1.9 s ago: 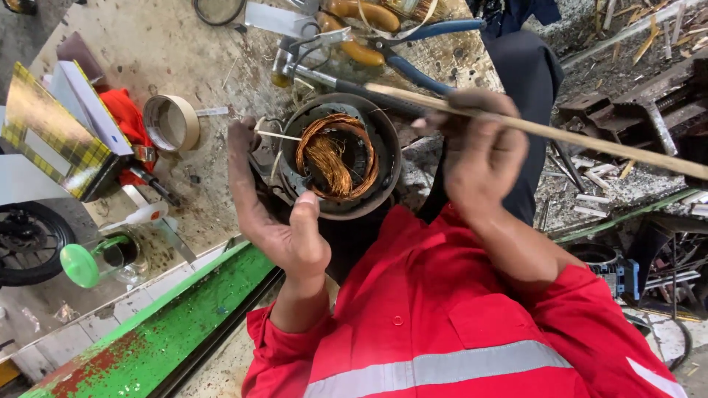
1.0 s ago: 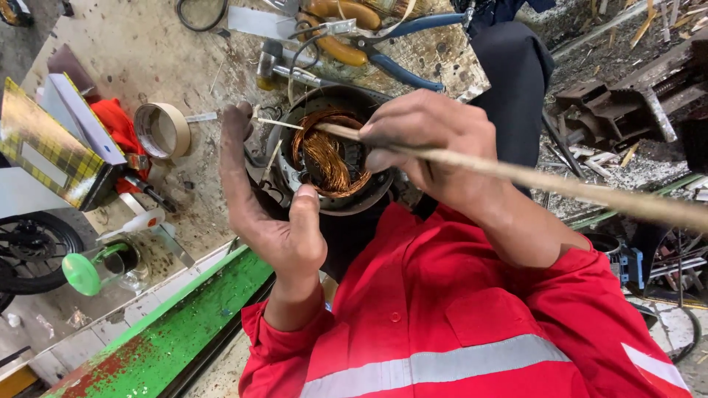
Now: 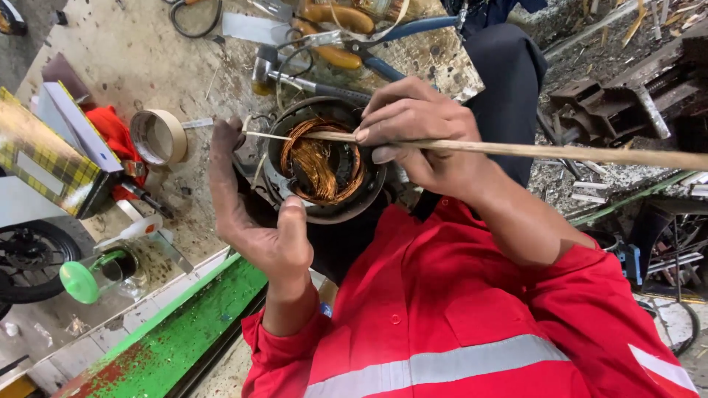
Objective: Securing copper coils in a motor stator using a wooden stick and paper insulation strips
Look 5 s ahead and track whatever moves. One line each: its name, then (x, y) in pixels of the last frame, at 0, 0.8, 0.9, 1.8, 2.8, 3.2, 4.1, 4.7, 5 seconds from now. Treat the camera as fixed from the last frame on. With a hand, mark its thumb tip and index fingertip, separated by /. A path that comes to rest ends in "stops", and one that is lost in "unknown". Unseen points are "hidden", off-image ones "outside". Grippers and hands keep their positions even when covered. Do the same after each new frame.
long wooden stick: (503, 149) (493, 218) (493, 229) (472, 248) (459, 173) (456, 135) (343, 65) (251, 93) (251, 93)
motor stator with copper coils: (325, 160) (331, 157) (330, 155) (322, 156) (306, 168) (286, 169) (282, 168) (278, 171) (284, 165)
left hand: (290, 202)/(223, 132) (299, 197)/(228, 127) (299, 200)/(227, 128) (306, 196)/(236, 126) (282, 201)/(217, 134) (256, 201)/(204, 146) (264, 164)/(200, 129) (219, 194)/(201, 165) (242, 209)/(224, 183)
right hand: (373, 149)/(361, 144) (415, 202)/(400, 174) (399, 203)/(386, 175) (343, 187)/(345, 160) (362, 177)/(339, 150) (469, 135)/(435, 147) (366, 98)/(357, 59) (267, 193)/(273, 100) (279, 185)/(254, 98)

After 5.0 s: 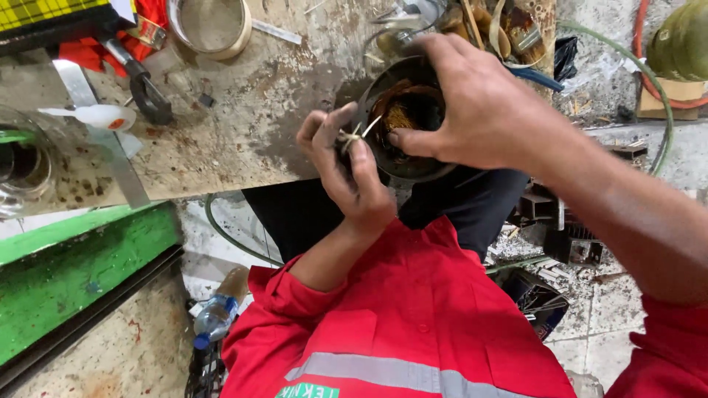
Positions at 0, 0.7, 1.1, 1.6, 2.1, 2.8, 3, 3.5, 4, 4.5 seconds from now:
motor stator with copper coils: (409, 122) (413, 121) (403, 151) (419, 135) (441, 112) (425, 123) (420, 127) (424, 108) (424, 106) (394, 113)
left hand: (356, 146)/(349, 108) (386, 143)/(457, 14) (402, 82)/outside (424, 74)/outside (414, 122)/(381, 14) (339, 155)/(340, 104) (341, 158)/(335, 107) (351, 153)/(336, 104) (373, 162)/(343, 104) (330, 94)/(334, 54)
right hand: (397, 140)/(414, 40) (420, 144)/(447, 28) (423, 138)/(457, 11) (430, 122)/outside (448, 208)/(511, 38) (434, 214)/(537, 77) (432, 213)/(531, 75) (449, 183)/(502, 38) (454, 184)/(464, 88) (424, 196)/(450, 133)

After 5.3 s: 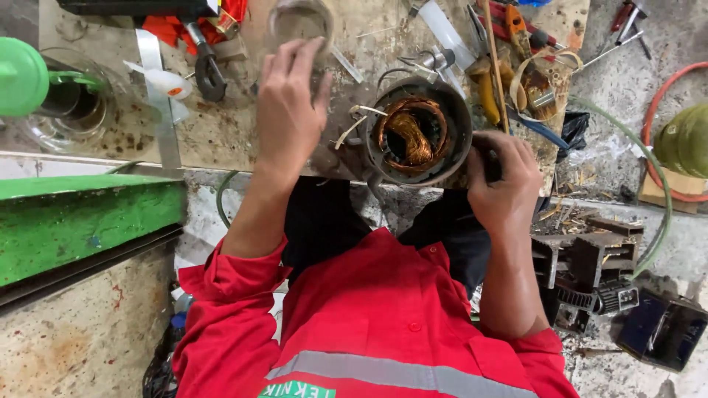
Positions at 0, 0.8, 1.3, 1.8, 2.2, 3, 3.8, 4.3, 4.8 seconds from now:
white insulation paper strip: (446, 33) (421, 23) (424, 26) (448, 100) (473, 180) (477, 200) (515, 235) (532, 227) (524, 208)
beige cloth ribbon: (537, 80) (537, 80) (537, 80) (537, 80) (537, 80) (550, 87) (520, 167) (580, 211) (549, 204)
masking tape roll: (301, 24) (318, 37) stops
left hand: (328, 72)/(313, 38) (332, 112)/(346, 86) (352, 152)/(357, 133) (389, 192)/(389, 178) (479, 223)/(492, 217) (469, 206)/(466, 177) (512, 232)/(520, 221) (524, 221)/(539, 204) (518, 202)/(536, 184)
right hand: (472, 150)/(476, 134) (428, 40)/(442, 27) (434, 39)/(438, 31) unknown

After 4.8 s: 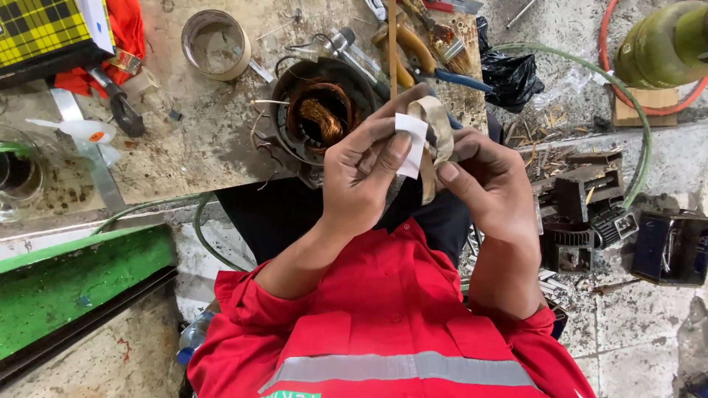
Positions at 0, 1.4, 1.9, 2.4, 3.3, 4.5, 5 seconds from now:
white insulation paper strip: (409, 145) (409, 169) (396, 179) (263, 117) (222, 111) stops
beige cloth ribbon: (435, 135) (397, 140) (432, 158) (424, 142) (394, 138) (356, 155) (354, 160)
left hand: (406, 142)/(420, 119) (399, 174)/(404, 159) (399, 184)/(401, 171) (257, 125)/(245, 117) (383, 172)/(359, 93) (351, 120)/(352, 114) (347, 126)/(354, 125)
right hand: (444, 167)/(448, 171) (408, 173)/(416, 165) (413, 176)/(420, 168) (405, 168)/(426, 134) (405, 167)/(415, 151) (395, 186)/(394, 175) (392, 188)/(394, 179)

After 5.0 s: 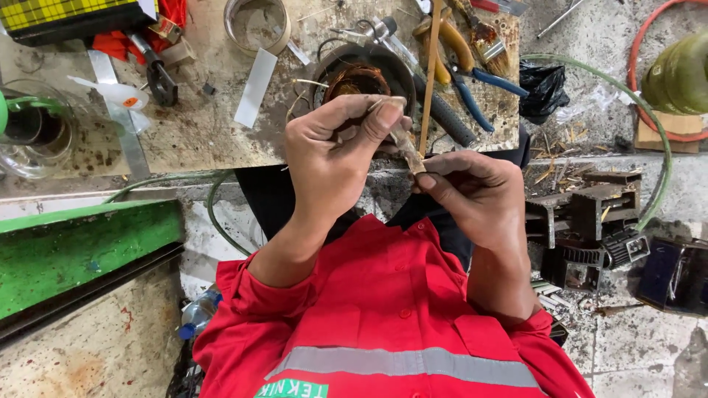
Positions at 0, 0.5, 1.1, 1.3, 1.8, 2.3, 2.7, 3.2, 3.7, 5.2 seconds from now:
beige cloth ribbon: (406, 144) (411, 146) (406, 162) (385, 168) (373, 163) (325, 181) (325, 183) (352, 174) (420, 177) (464, 165)
large metal scissors: hidden hidden hidden hidden hidden outside outside (556, 29) (551, 130) (490, 221)
left hand: (397, 110)/(402, 111) (422, 101)/(416, 112) (398, 141)/(388, 133) (367, 137)/(367, 135) (357, 137)/(357, 138) (312, 162)/(318, 161) (325, 176)/(327, 170) (343, 163)/(356, 156) (406, 142)/(421, 139) (474, 171)/(477, 156)
right hand: (421, 182)/(425, 173) (416, 191)/(419, 180) (405, 192)/(414, 189) (387, 196)/(393, 192) (378, 198)/(381, 194) outside outside (570, 65)/(587, 38) (551, 135)/(551, 122) (493, 260)/(469, 248)

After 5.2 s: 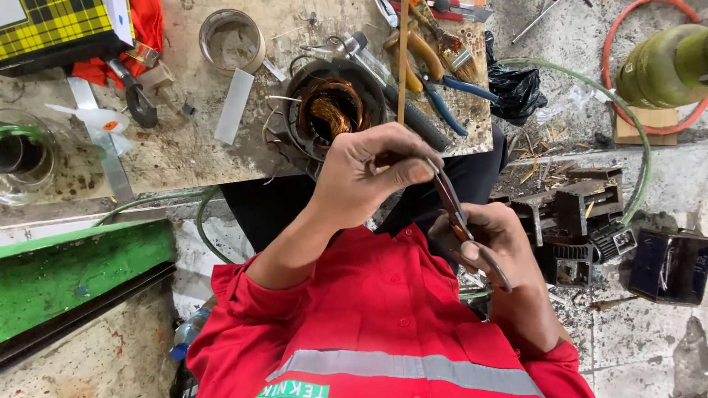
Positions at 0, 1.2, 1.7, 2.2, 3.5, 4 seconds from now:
beige cloth ribbon: (426, 166) hidden hidden hidden (374, 119) hidden
large metal scissors: (459, 219) (450, 185) (430, 155) (453, 157) (566, 126) (544, 123)
left hand: (435, 171)/(438, 157) (251, 12)/(249, 7) unknown
right hand: (461, 256)/(442, 246) (442, 210)/(428, 194) (418, 183)/(412, 165) (439, 181)/(432, 164) (476, 147)/(508, 139) (452, 157)/(500, 136)

